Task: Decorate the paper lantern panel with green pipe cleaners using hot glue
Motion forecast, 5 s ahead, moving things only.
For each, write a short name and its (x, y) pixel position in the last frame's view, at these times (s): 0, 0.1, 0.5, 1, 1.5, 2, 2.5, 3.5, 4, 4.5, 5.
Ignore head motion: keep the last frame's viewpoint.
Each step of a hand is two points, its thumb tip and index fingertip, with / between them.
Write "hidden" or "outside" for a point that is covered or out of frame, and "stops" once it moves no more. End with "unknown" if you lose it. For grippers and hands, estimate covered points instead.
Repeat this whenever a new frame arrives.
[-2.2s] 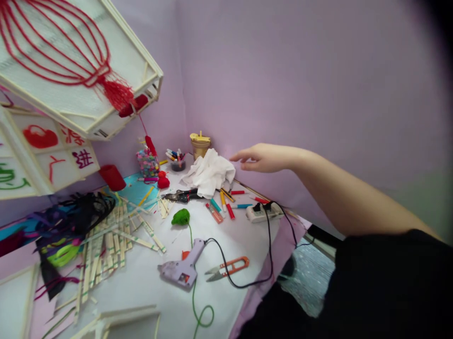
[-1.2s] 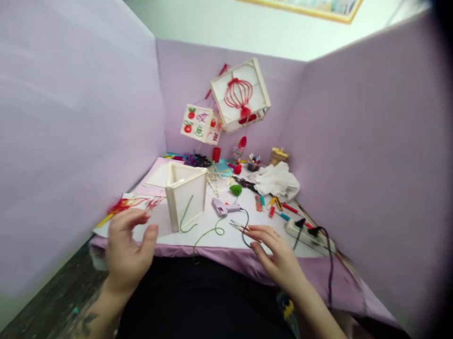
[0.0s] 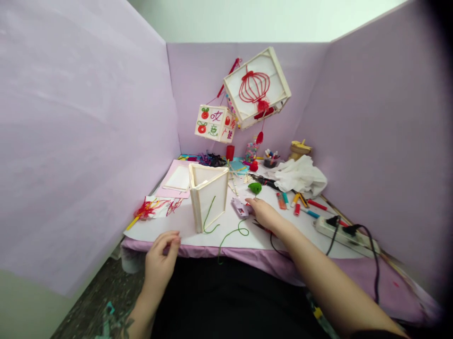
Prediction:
lavender hot glue gun: (240, 207) (243, 204) (262, 193) (340, 198) (369, 206) (257, 228) (261, 227) (242, 222) (244, 234) (256, 242) (281, 207)
triangular white paper lantern with wooden frame: (209, 196) (209, 196) (209, 196) (209, 196) (209, 196) (209, 196) (214, 190) (209, 193) (213, 195) (216, 196) (219, 195)
short green yarn piece: (207, 218) (207, 218) (207, 218) (207, 218) (207, 218) (207, 218) (211, 213) (210, 210) (217, 213) (221, 213) (226, 210)
long green yarn strand trailing from a ball: (240, 230) (240, 230) (240, 230) (247, 221) (286, 206) (274, 215) stops
left hand: (177, 240)/(180, 241) (189, 237)/(185, 229) (196, 222)/(192, 228) (241, 221)/(242, 225) (271, 215)/(268, 224) (196, 226)/(191, 218) (205, 219)/(202, 218) (199, 200)/(196, 210) (205, 202)/(203, 211) (210, 202)/(207, 209) (212, 202)/(209, 210)
right hand: (256, 209)/(246, 201) (260, 210)/(249, 199) (276, 203)/(268, 187) (324, 212)/(332, 199) (355, 218)/(355, 207) (256, 240)/(248, 239) (255, 237)/(249, 234) (237, 230)/(235, 231) (246, 243)/(234, 249) (258, 257)/(242, 264) (287, 207)/(272, 211)

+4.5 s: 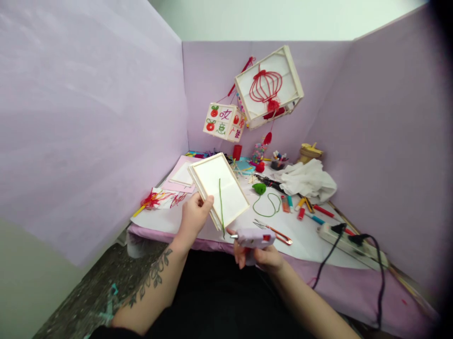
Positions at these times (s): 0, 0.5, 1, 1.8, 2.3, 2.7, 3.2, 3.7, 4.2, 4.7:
lavender hot glue gun: (254, 239) (282, 207) (300, 212) (254, 222) (254, 222) (253, 224) (252, 224) (272, 219) (345, 199) (246, 172)
triangular white paper lantern with wooden frame: (218, 191) (221, 191) (227, 190) (228, 191) (228, 191) (228, 190) (228, 191) (228, 191) (219, 188) (211, 190)
short green yarn piece: (222, 208) (227, 205) (233, 203) (236, 205) (235, 205) (235, 206) (235, 206) (234, 206) (224, 202) (214, 204)
left hand: (212, 196)/(209, 203) (214, 196)/(211, 204) (221, 195)/(216, 202) (227, 199)/(222, 205) (227, 199)/(222, 205) (226, 199)/(221, 205) (226, 198)/(221, 205) (224, 198)/(218, 205) (211, 195)/(206, 202) (201, 198)/(198, 205)
right hand: (254, 251)/(237, 258) (288, 207)/(273, 209) (284, 210)/(282, 209) (242, 226)/(243, 223) (241, 226)/(242, 221) (241, 226)/(241, 225) (241, 228)/(239, 224) (261, 224)/(260, 232) (327, 198)/(322, 197) (240, 177)/(242, 177)

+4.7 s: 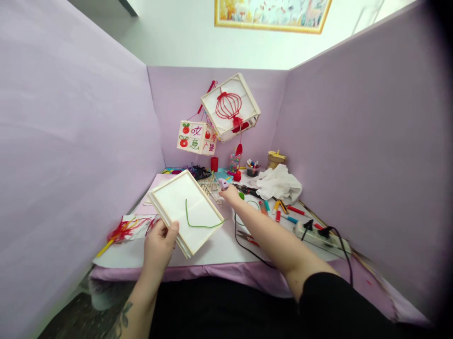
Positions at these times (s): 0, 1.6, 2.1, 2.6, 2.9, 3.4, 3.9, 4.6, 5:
lavender hot glue gun: (224, 185) (224, 191) (226, 187) (228, 176) (256, 185) (244, 225) (224, 233) (211, 232) (211, 232)
triangular white paper lantern with wooden frame: (186, 212) (185, 215) (184, 215) (183, 217) (185, 215) (183, 212) (170, 234) stops
short green yarn piece: (193, 226) (192, 230) (192, 230) (190, 232) (193, 230) (186, 220) (163, 251) stops
small translucent glue stick: hidden hidden hidden hidden hidden (220, 239) (201, 252) (207, 247) (206, 244)
left hand: (177, 222)/(175, 230) (179, 226)/(178, 232) (179, 225)/(177, 233) (179, 225)/(177, 233) (181, 223)/(179, 231) (175, 215)/(173, 226) (200, 255)/(202, 244) (203, 270)/(209, 257) (206, 263)/(212, 252)
right hand: (219, 191)/(221, 190) (221, 196)/(224, 195) (224, 192)/(227, 190) (219, 184)/(223, 183) (233, 205)/(243, 193) (221, 238)/(228, 229) (203, 251)/(208, 246) (204, 248)/(210, 236) (204, 247)/(210, 235)

